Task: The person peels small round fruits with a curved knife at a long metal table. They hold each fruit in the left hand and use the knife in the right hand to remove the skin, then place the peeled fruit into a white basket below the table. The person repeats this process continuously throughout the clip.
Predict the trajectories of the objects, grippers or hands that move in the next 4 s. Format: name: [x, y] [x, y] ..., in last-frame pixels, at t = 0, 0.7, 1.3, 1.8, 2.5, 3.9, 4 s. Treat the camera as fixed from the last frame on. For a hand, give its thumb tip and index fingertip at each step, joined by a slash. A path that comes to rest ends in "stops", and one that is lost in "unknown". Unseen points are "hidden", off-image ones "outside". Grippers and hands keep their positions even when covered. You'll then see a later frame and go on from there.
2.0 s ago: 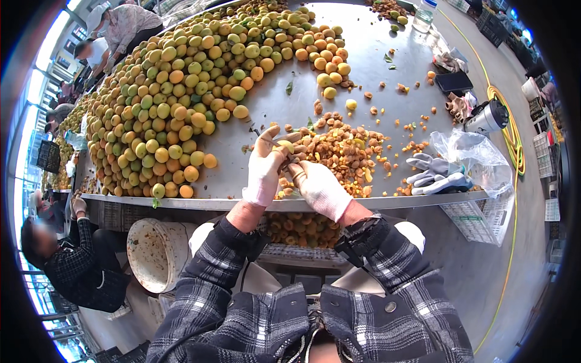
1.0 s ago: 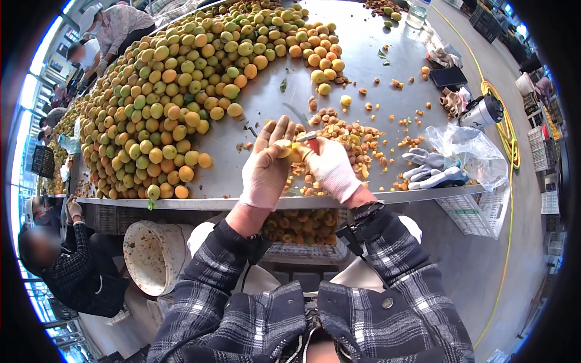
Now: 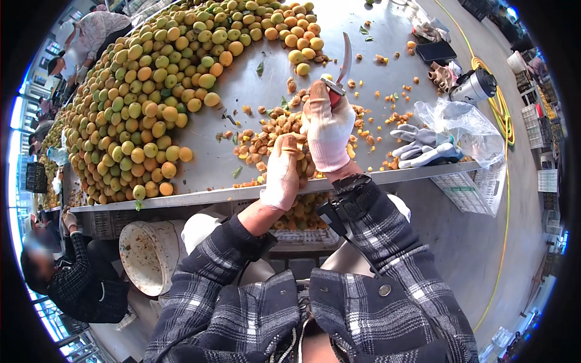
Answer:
curved knife with red handle: [336, 85] [337, 100] [355, 87] [364, 84] [345, 92] [304, 94] [307, 94]
yellow apricot: [299, 151] [294, 144] [295, 177] hidden hidden hidden hidden
bunch of whole apricots: hidden hidden hidden hidden [148, 69] [178, 134] [182, 132]
left hand: [289, 134]/[303, 143] [299, 136]/[294, 132] [287, 150]/[298, 160] [275, 200]/[287, 199] [163, 65]/[146, 62] [168, 118]/[153, 115] [177, 119]/[159, 112]
right hand: [315, 86]/[307, 92] [326, 89]/[321, 108] [353, 80]/[340, 97] [364, 82]/[347, 93] [350, 92]/[332, 109] [304, 95]/[289, 113] [307, 96]/[292, 113]

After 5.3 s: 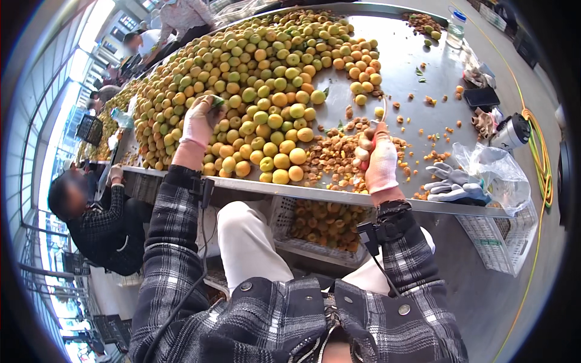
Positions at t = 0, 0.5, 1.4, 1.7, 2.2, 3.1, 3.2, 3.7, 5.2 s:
curved knife with red handle: [381, 123] [385, 123] [336, 132] [322, 138] [321, 143] [334, 139] [336, 139] [344, 137] hidden
yellow-green apricot: hidden hidden [241, 142] [296, 143] [305, 144] [325, 125] [314, 123] [322, 132] [306, 138]
left hand: [209, 98]/[212, 97] [180, 197]/[175, 194] [233, 141]/[246, 130] [287, 143]/[301, 130] [317, 148]/[322, 134] [326, 134]/[319, 118] [316, 127]/[316, 115] [314, 137]/[320, 123] [302, 131]/[318, 134]
right hand: [383, 122]/[368, 133] [383, 125]/[370, 135] [343, 136]/[336, 149] [324, 146]/[325, 151] [332, 152]/[333, 145] [340, 135]/[337, 145] [344, 132]/[340, 146] [344, 143]/[338, 140] [329, 165]/[331, 160]

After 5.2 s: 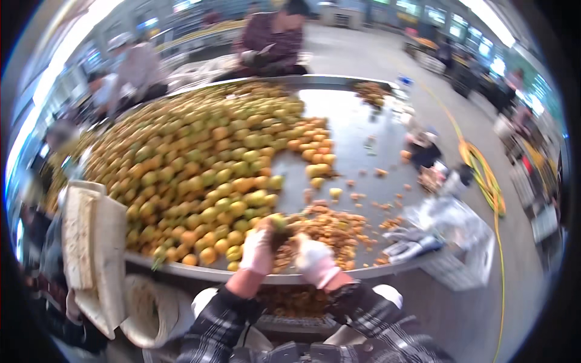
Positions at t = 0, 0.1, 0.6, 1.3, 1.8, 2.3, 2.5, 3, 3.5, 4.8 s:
yellow-green apricot: [276, 224] [279, 227] [285, 222] [286, 221] [283, 225] [285, 223] [286, 223] [284, 225] [289, 221] [280, 224]
left hand: [273, 219]/[286, 219] [277, 221]/[283, 217] [277, 220]/[291, 219] [274, 219]/[289, 216] [290, 227]/[282, 213] [286, 220]/[286, 212] [284, 221]/[293, 216] [292, 228]/[282, 212] [282, 220]/[293, 215] [267, 216]/[287, 216]
right hand: [298, 248]/[299, 243] [292, 246]/[296, 243] [292, 240]/[300, 239] [294, 237]/[302, 239] [294, 241]/[301, 241] [293, 240]/[295, 246] [295, 239]/[301, 241] [292, 240]/[295, 248] [297, 238]/[304, 241] [293, 244]/[299, 243]

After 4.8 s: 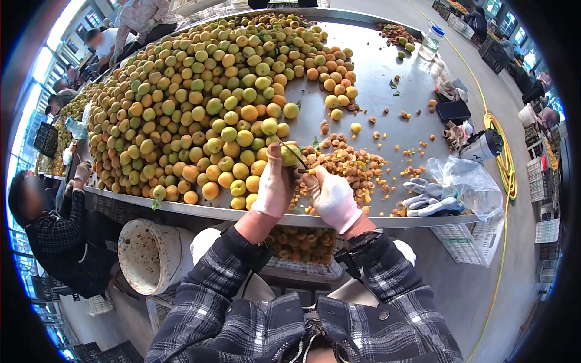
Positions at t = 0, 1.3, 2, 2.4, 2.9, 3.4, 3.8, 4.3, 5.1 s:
curved knife with red handle: [304, 169] [307, 168] [302, 172] [303, 170] [307, 163] [310, 155] [320, 147] [324, 152] [313, 149]
yellow-green apricot: [289, 154] [291, 154] [283, 157] [293, 160] [298, 156] [300, 169] [306, 167] [307, 170] [294, 166]
left hand: [274, 144]/[297, 146] [288, 160]/[307, 149] [284, 155]/[293, 148] [302, 167]/[296, 143] [296, 157]/[301, 143] [291, 157]/[307, 149] [296, 156]/[303, 158] [298, 160]/[305, 167] [286, 154]/[298, 153]
right hand: [303, 178]/[310, 178] [303, 177]/[313, 179] [300, 180]/[311, 181] [301, 175]/[304, 197] [306, 170]/[308, 191] [309, 164]/[313, 159] [315, 157]/[316, 158] [313, 159]/[315, 165] [307, 160]/[313, 151]

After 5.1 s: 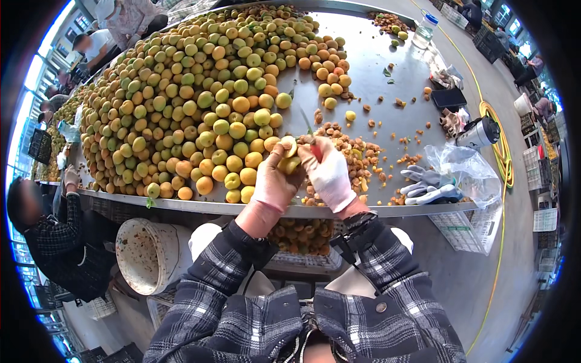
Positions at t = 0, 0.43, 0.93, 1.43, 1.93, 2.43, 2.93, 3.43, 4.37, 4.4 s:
curved knife with red handle: [309, 138] [325, 129] [380, 125] [361, 131] [362, 136] [364, 122] [316, 147] [317, 140] [309, 154] [310, 153]
yellow-green apricot: [290, 156] [306, 162] [319, 182] [319, 177] [313, 174] [309, 170] [305, 173] [305, 156] [300, 177] [300, 178]
left hand: [281, 144]/[294, 143] [305, 153]/[313, 149] [317, 171]/[325, 161] [311, 161]/[320, 175] [302, 157]/[311, 166] [292, 146]/[310, 158] [295, 149]/[313, 160] [298, 158]/[296, 139] [289, 163]/[300, 165] [289, 164]/[299, 162]
right hand: [302, 150]/[308, 141] [316, 145]/[317, 146] [364, 118]/[357, 140] [345, 128]/[335, 140] [355, 126]/[350, 147] [357, 117]/[349, 140] [308, 163]/[320, 160] [305, 152]/[311, 156] [301, 166]/[304, 167] [301, 159]/[305, 163]

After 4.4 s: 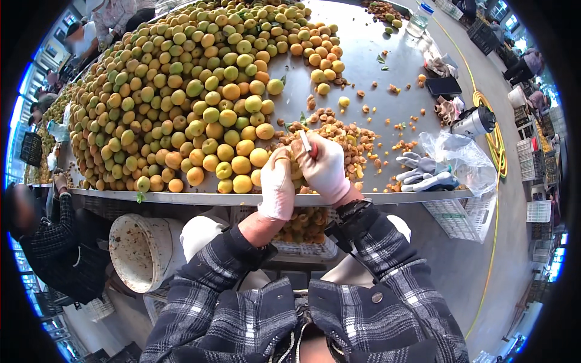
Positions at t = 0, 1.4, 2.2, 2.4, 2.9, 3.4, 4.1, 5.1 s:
curved knife with red handle: [304, 140] [329, 111] [300, 130] [293, 138] [292, 137] [292, 142] [299, 147] [298, 146]
yellow-orange apricot: [265, 132] [265, 127] [286, 143] [281, 149] [279, 148] [273, 135] [286, 140] [284, 131]
left hand: [282, 152]/[292, 149] [262, 133]/[263, 125] [274, 137]/[290, 137] [268, 140]/[284, 143] [270, 140]/[284, 138] [256, 123]/[283, 131] [281, 129]/[287, 132] [283, 133]/[288, 121]
right hand: [295, 146]/[299, 150] [331, 122]/[334, 123] [305, 141]/[305, 145] [297, 146]/[299, 152] [298, 143]/[295, 165] [297, 147]/[295, 161] [300, 155]/[305, 158] [295, 154]/[306, 156]

